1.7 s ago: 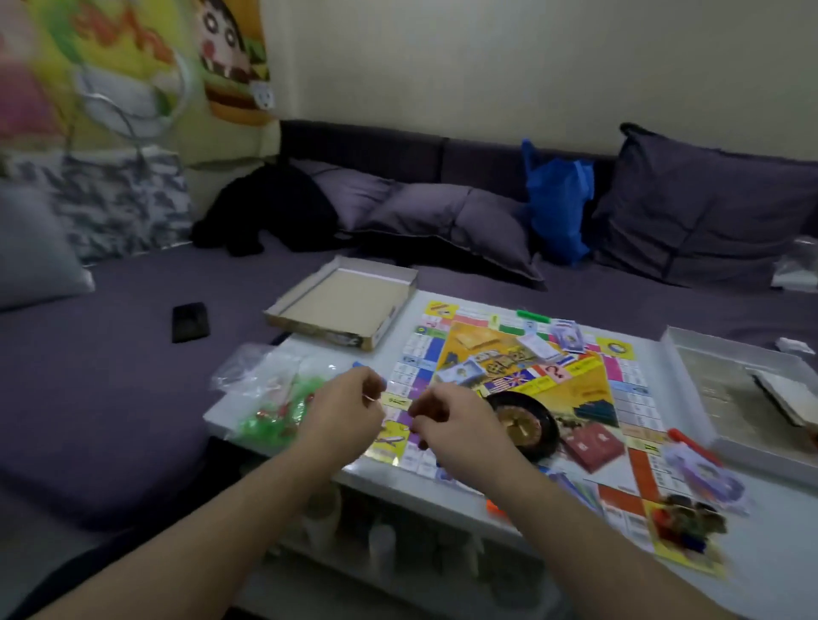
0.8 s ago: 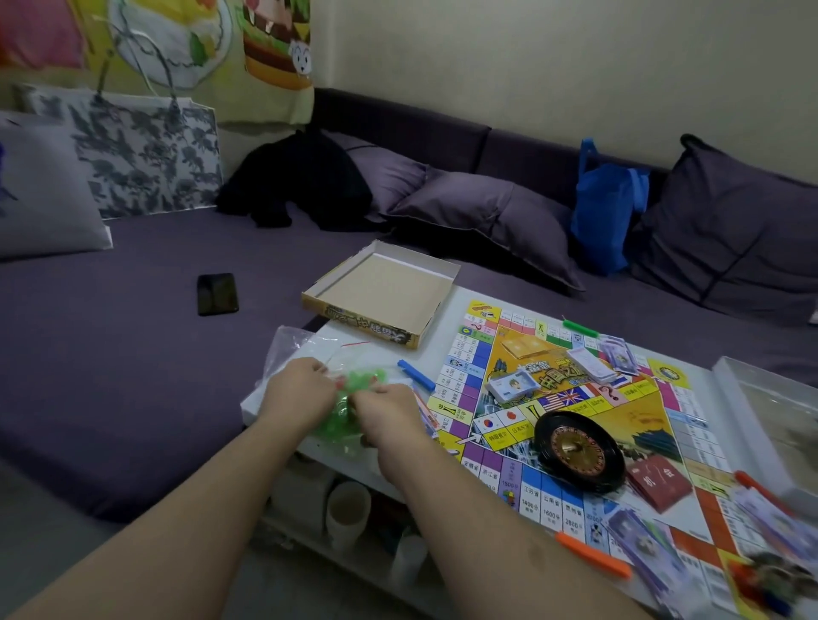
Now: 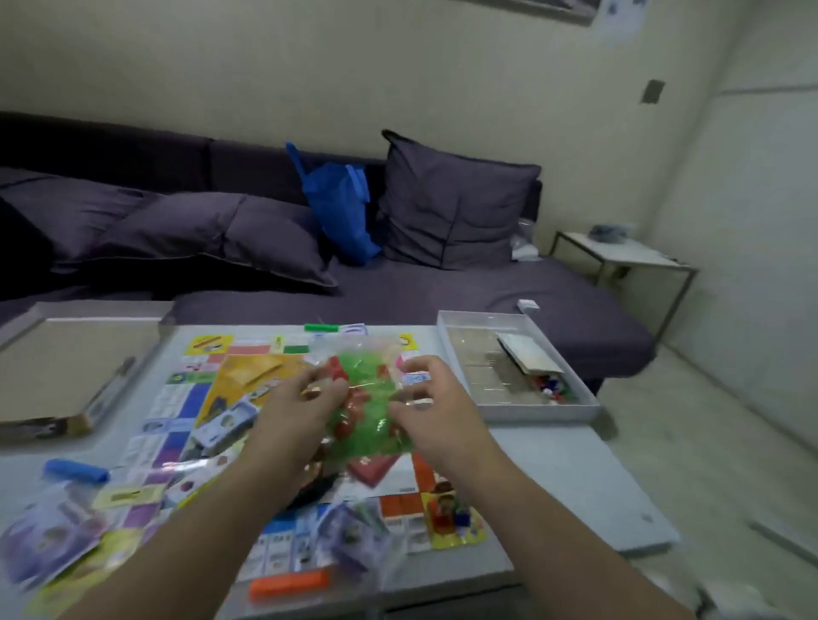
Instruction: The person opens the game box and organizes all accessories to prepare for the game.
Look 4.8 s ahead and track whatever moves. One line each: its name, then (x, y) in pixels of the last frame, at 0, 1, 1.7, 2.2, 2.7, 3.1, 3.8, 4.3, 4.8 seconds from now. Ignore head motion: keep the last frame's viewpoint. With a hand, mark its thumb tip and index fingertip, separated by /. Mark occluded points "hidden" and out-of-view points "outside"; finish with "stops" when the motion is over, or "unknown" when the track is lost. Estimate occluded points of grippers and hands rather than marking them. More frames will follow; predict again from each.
bag of green and red game pieces: (362, 407) (495, 379) (500, 378) (500, 378) (500, 378) (500, 378) hidden hidden hidden
illustrated yellow game box lid: (70, 367) (70, 367) (70, 367) (67, 366) (77, 341) (235, 191) (516, 303) (522, 353) (516, 356)
left hand: (350, 382)/(348, 373) (481, 381)/(491, 363) (305, 440)/(323, 425) (101, 402)/(100, 385) (78, 371)/(74, 387) (166, 271)/(164, 287) (497, 352)/(504, 364) (499, 377)/(488, 398) (483, 380)/(481, 391)
right hand: (390, 406)/(397, 371) (513, 391)/(508, 381) (339, 426)/(324, 432) (194, 452)/(178, 453) (207, 439)/(190, 443) (277, 403)/(262, 400) (623, 371)/(604, 373) (610, 392)/(606, 396) (592, 389)/(589, 397)

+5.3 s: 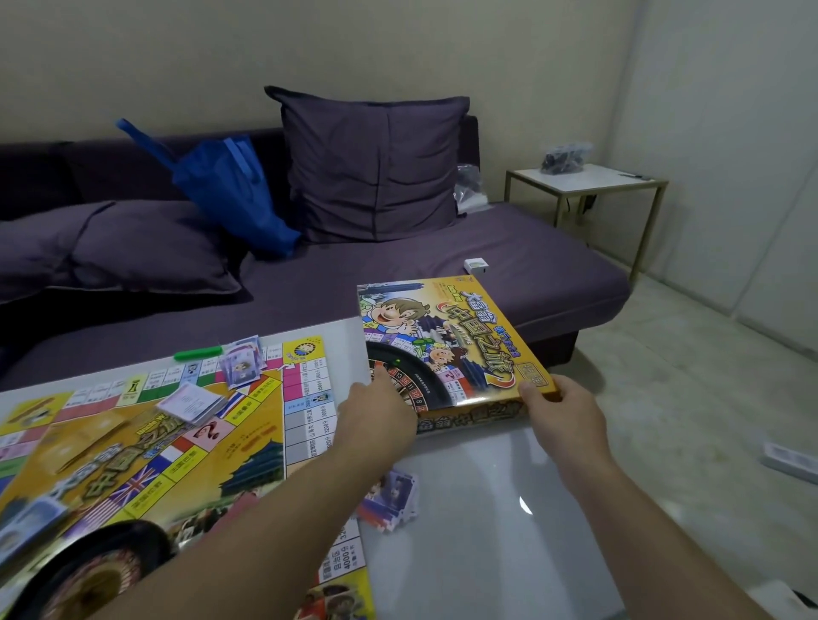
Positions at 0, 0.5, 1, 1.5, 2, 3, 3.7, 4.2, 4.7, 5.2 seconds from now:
illustrated yellow game box lid: (447, 345) (439, 345) (426, 322) (418, 314) (423, 315) (416, 316) stops
left hand: (399, 408)/(386, 386) (414, 394)/(404, 367) (422, 385)/(395, 336) (415, 370)/(389, 325) (398, 373)/(394, 335) outside outside outside outside outside
right hand: (527, 376)/(527, 381) (479, 383)/(490, 347) (465, 353)/(469, 329) (453, 338)/(457, 317) (436, 358)/(439, 325) outside outside outside unknown

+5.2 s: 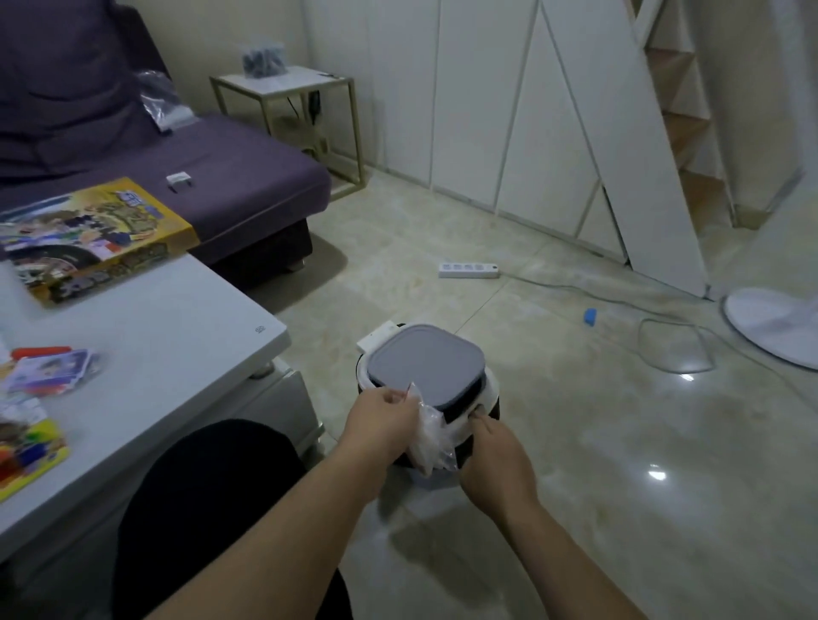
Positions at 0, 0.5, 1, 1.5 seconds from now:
empty clear zip bag: (429, 435) (428, 409) hidden hidden
gray trash can lid: (427, 364) (427, 364) (401, 317) (426, 371)
left hand: (415, 385)/(419, 410) (422, 399)/(421, 391) (365, 368)/(358, 307) (428, 455)/(437, 408)
right hand: (476, 455)/(472, 419) (433, 396)/(431, 394) (464, 379)/(447, 361) (477, 442)/(455, 408)

